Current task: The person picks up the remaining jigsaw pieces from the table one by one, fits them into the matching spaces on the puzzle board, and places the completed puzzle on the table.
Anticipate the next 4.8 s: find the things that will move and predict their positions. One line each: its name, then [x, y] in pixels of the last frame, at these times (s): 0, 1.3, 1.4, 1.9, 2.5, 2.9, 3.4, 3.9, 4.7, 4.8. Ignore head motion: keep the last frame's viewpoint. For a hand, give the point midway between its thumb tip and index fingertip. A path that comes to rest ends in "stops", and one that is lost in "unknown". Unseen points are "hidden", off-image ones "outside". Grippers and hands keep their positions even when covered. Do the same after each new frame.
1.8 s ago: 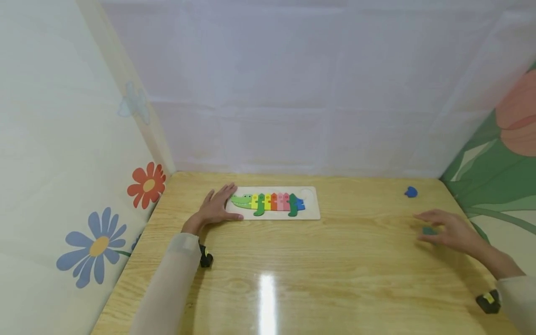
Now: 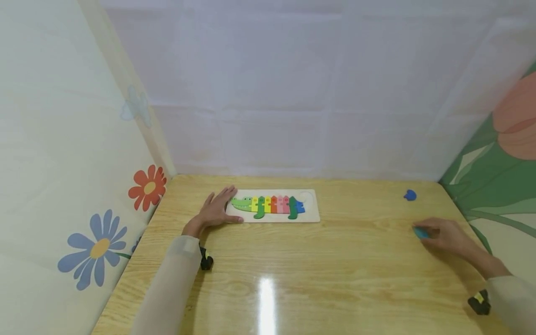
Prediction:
light blue puzzle piece: [421, 233] [403, 226] [403, 226] [402, 221] [401, 220] [400, 220] [399, 220] stops
right hand: [409, 234] [394, 225] [394, 225] [395, 220] [390, 221] [389, 221] [385, 220] stops

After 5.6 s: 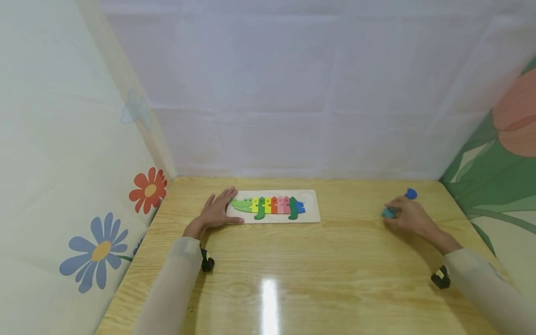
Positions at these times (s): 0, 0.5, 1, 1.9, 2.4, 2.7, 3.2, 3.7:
light blue puzzle piece: [389, 213] [382, 211] [374, 208] [356, 204] [344, 200] [337, 199] [328, 199] [321, 199]
right hand: [376, 214] [369, 212] [362, 208] [344, 203] [331, 201] [325, 200] [317, 200] [309, 200]

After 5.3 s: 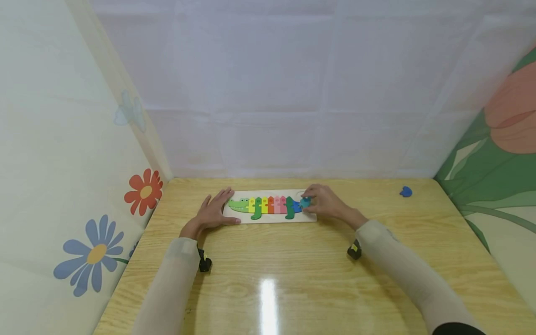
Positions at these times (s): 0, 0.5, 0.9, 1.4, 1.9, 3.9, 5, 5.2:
right hand: [293, 204] [292, 206] [292, 205] [292, 206] [292, 206] [314, 200] [358, 194] [365, 192]

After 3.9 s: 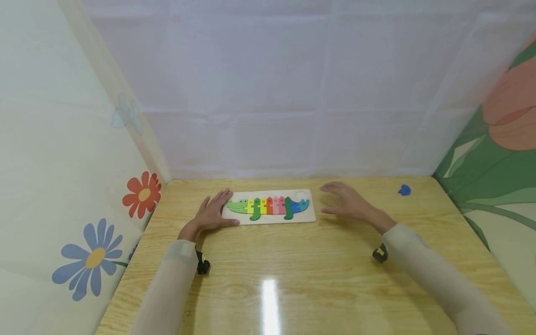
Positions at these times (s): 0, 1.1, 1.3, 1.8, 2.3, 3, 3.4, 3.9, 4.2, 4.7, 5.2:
right hand: [312, 200] [356, 193] [363, 191] [379, 189] [388, 188] [392, 189] stops

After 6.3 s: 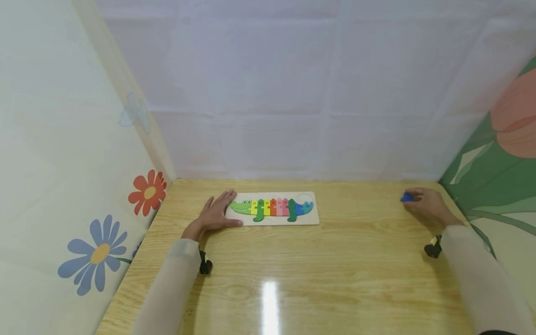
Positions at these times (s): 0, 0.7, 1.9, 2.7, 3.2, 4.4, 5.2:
dark blue puzzle piece: [407, 197] [401, 193] [386, 186] [366, 183] [356, 184] [332, 186] [317, 191]
right hand: [395, 198] [389, 193] [372, 187] [354, 185] [345, 185] [321, 188] [307, 192]

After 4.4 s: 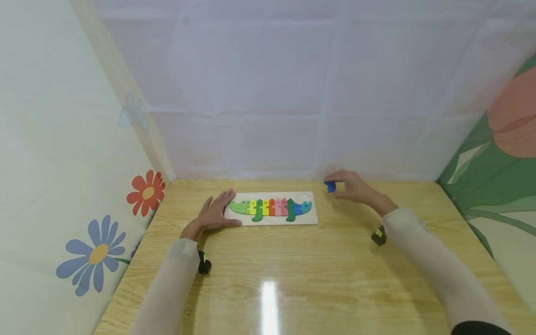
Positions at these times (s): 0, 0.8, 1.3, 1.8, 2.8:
dark blue puzzle piece: [331, 186] [316, 191] [311, 193] [308, 195] [306, 197]
right hand: [320, 188] [305, 192] [300, 195] [297, 197] [295, 199]

